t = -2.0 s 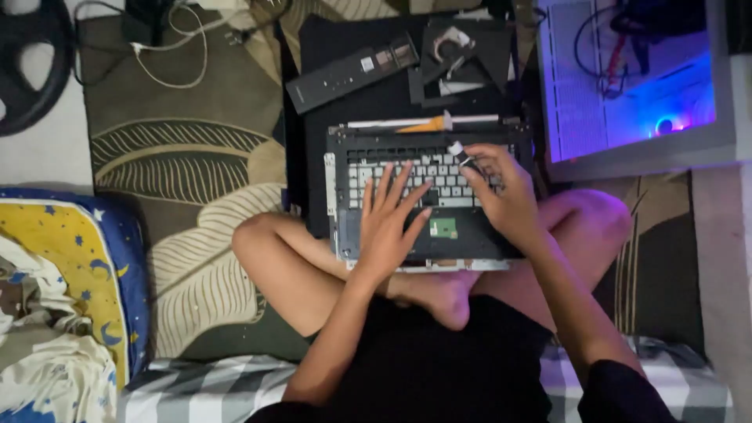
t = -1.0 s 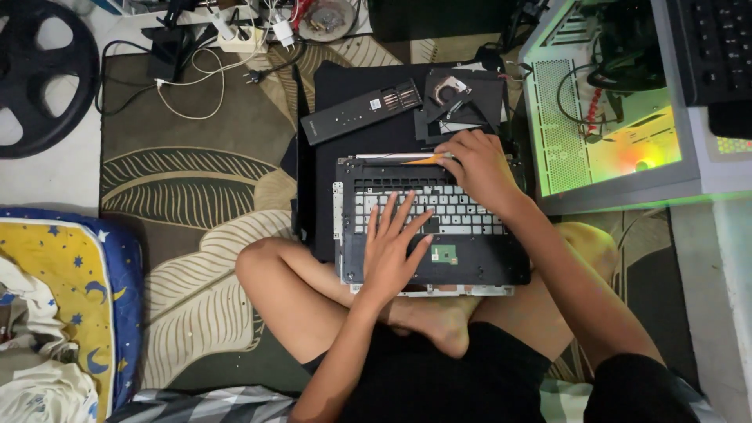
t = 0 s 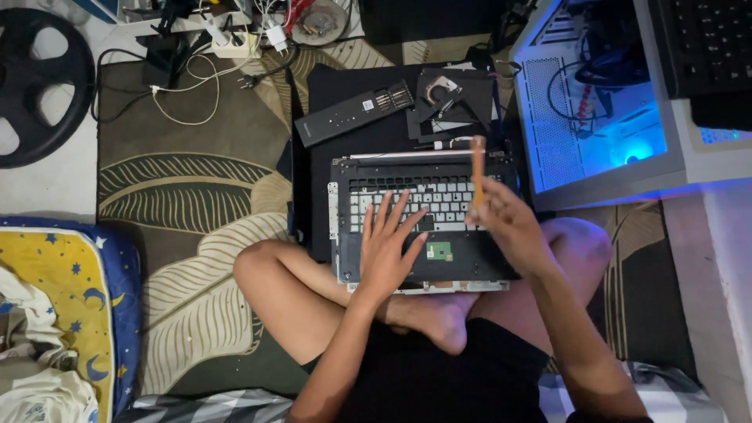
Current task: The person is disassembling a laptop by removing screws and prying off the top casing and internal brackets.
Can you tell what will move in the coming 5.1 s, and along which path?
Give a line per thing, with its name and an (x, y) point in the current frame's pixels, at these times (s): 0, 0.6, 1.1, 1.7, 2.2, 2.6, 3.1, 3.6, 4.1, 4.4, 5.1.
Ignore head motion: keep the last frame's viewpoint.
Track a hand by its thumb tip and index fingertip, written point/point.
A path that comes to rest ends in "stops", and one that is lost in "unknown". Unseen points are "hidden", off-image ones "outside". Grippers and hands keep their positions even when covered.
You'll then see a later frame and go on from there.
orange-handled brush: (477, 179) (493, 219) (495, 221) (442, 269) (459, 245) (466, 243) (438, 264) (457, 273) (474, 273) (465, 279) (455, 252)
left hand: (426, 233)/(426, 211) (426, 233)/(427, 212) (418, 233)/(428, 213) (413, 239)/(429, 220) (413, 239)/(427, 219) (413, 240)/(428, 220) (407, 245)/(428, 221) stops
right hand: (480, 210)/(476, 183) (467, 241)/(466, 228) (465, 234)/(471, 223) (428, 275)/(434, 279) (444, 250)/(447, 250) (450, 251)/(453, 251) (422, 274)/(421, 276) (443, 276)/(444, 284) (465, 281)/(461, 277) (456, 285)/(454, 281) (440, 255)/(441, 257)

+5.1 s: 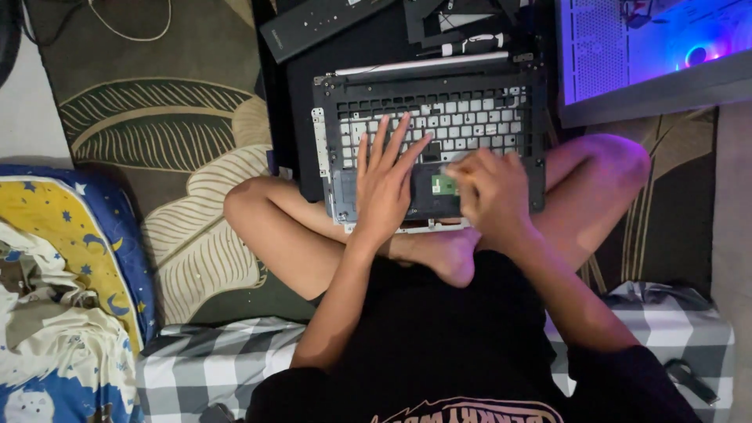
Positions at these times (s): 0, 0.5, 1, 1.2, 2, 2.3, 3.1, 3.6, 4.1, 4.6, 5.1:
orange-handled brush: (463, 175) (450, 178) (492, 83) (455, 147) (448, 36) (409, 50) (407, 40) stops
left hand: (407, 163)/(432, 136) (405, 163)/(427, 132) (409, 161)/(409, 121) (408, 161)/(417, 122) (367, 189)/(350, 175) (382, 203)/(373, 179) (420, 198)/(380, 226) (452, 202)/(438, 163) (473, 211)/(473, 217) (469, 209)/(478, 211) (448, 194)/(440, 155)
right hand: (448, 176)/(449, 177) (437, 171)/(437, 175) (475, 92)/(472, 94) (442, 146)/(439, 147) (474, 38)/(463, 35) (433, 49)/(430, 31) (459, 161)/(498, 193) (467, 179)/(479, 163) (481, 180)/(452, 181) (500, 189)/(465, 180) (490, 176)/(481, 163)

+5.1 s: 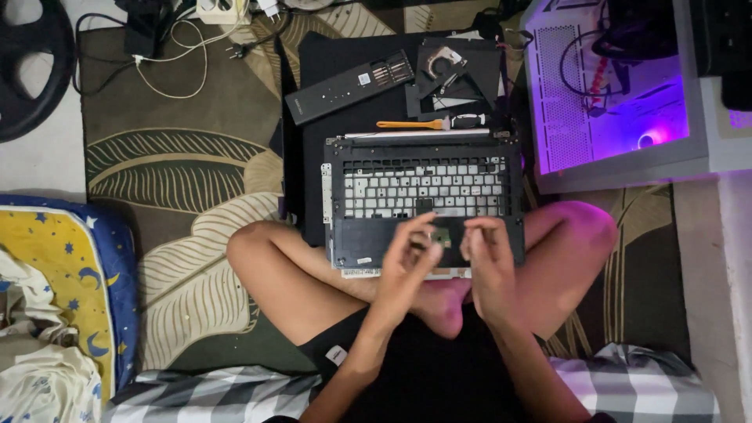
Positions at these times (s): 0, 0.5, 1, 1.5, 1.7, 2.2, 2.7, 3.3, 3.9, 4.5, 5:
left hand: (442, 248)/(434, 215) (430, 242)/(445, 217) (421, 236)/(438, 218) (440, 250)/(465, 230) (445, 255)/(471, 237) (436, 250)/(458, 227) (445, 249)/(407, 266) (434, 248)/(404, 271) (454, 273)/(447, 230) (436, 278)/(447, 234) (418, 260)/(414, 258)
right hand: (477, 235)/(468, 224) (429, 258)/(413, 269) (452, 248)/(425, 276) (442, 258)/(425, 256) (435, 261)/(423, 257) (446, 256)/(425, 263) (470, 243)/(427, 237) (470, 239)/(469, 267) (450, 268)/(439, 288) (441, 266)/(442, 294) (461, 254)/(444, 260)

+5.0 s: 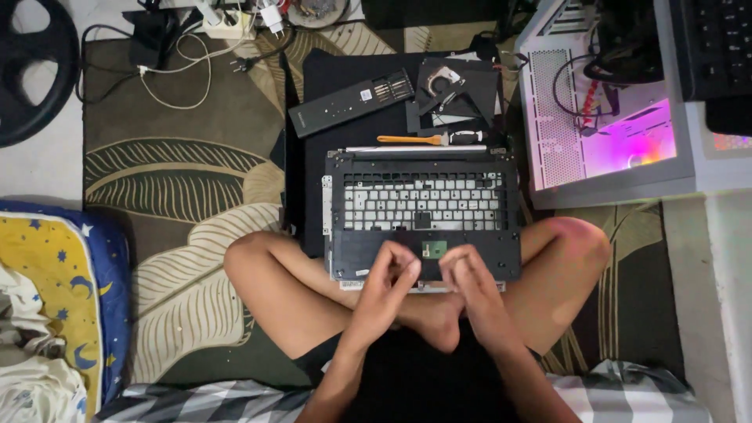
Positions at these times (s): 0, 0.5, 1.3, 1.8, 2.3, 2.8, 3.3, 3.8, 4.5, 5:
black and white screwdriver: (459, 137) (459, 137) (459, 137) (459, 137) (459, 137) (459, 137) (473, 131) (525, 141) (525, 150) (522, 152)
black laptop top casing: (423, 216) (423, 216) (423, 216) (427, 217) (424, 236) (424, 237) (423, 231) stops
left hand: (417, 268)/(414, 266) (438, 279)/(427, 310) (361, 264)/(370, 254) (359, 273)/(362, 251) (347, 267)/(352, 256) (389, 244)/(390, 224) (404, 229)/(399, 192) (405, 230)/(402, 194) stops
right hand: (460, 262)/(443, 268) (433, 296)/(421, 253) (511, 254)/(528, 246) (526, 260)/(523, 261) (512, 278)/(521, 278) (485, 160)/(483, 139) (486, 139)/(482, 117) (539, 150)/(534, 135) (544, 164)/(530, 146) (532, 157)/(522, 148)

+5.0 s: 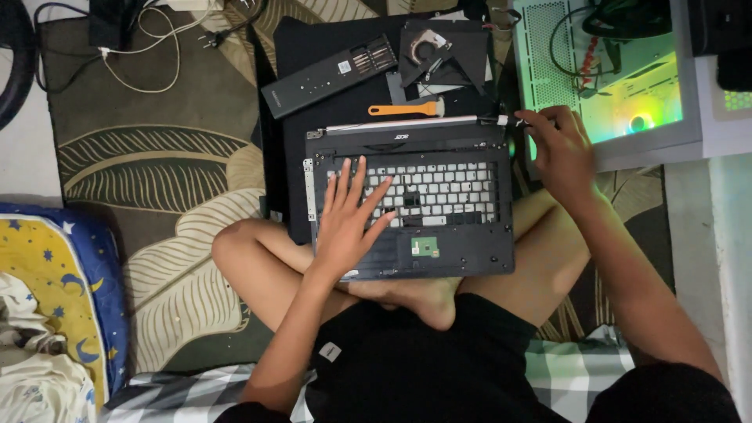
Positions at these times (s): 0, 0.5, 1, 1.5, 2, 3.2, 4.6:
black and white screwdriver: (517, 122) (518, 123) (518, 118) (512, 122) (510, 124) (422, 141) (422, 141)
right hand: (529, 125)/(518, 116) (530, 130)/(518, 120) (531, 121)/(519, 113) (523, 129)/(511, 119) (519, 130)/(507, 120) (458, 135)/(446, 129) (496, 120)/(497, 123)

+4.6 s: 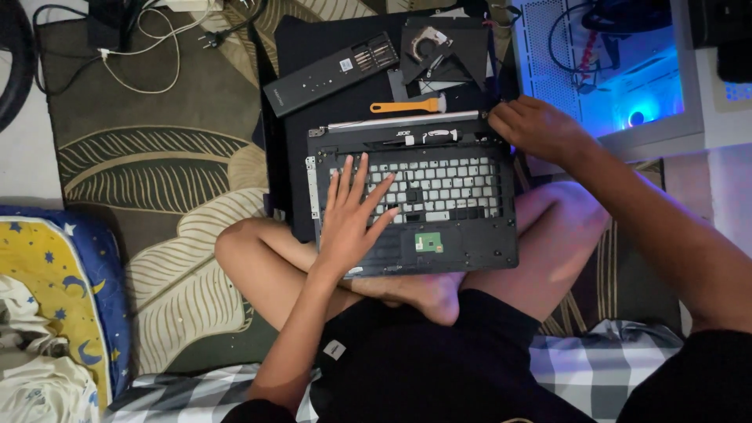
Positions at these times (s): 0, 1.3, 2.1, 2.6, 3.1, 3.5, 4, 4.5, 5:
orange-handled brush: (409, 106) (409, 106) (409, 106) (409, 106) (406, 101) (408, 104) (433, 106) (460, 211) (499, 182)
long silver hinge cover strip: (404, 120) (402, 119) (422, 145) (389, 206) (372, 221) (371, 221) (371, 222) (377, 224) (416, 242)
left hand: (397, 209)/(394, 177) (396, 210)/(392, 174) (394, 205)/(392, 176) (384, 205)/(403, 193) (370, 204)/(388, 197) (374, 205)/(388, 192) (371, 204)/(385, 188) (370, 207)/(395, 203) (418, 233)/(435, 201)
right hand: (499, 115)/(499, 117) (454, 118)/(456, 111) (503, 130)/(498, 137) (463, 215)/(465, 220) (425, 107)/(423, 97) (432, 99)/(433, 91) (448, 111)/(465, 106) (429, 218)/(434, 216) (465, 166)/(466, 178)

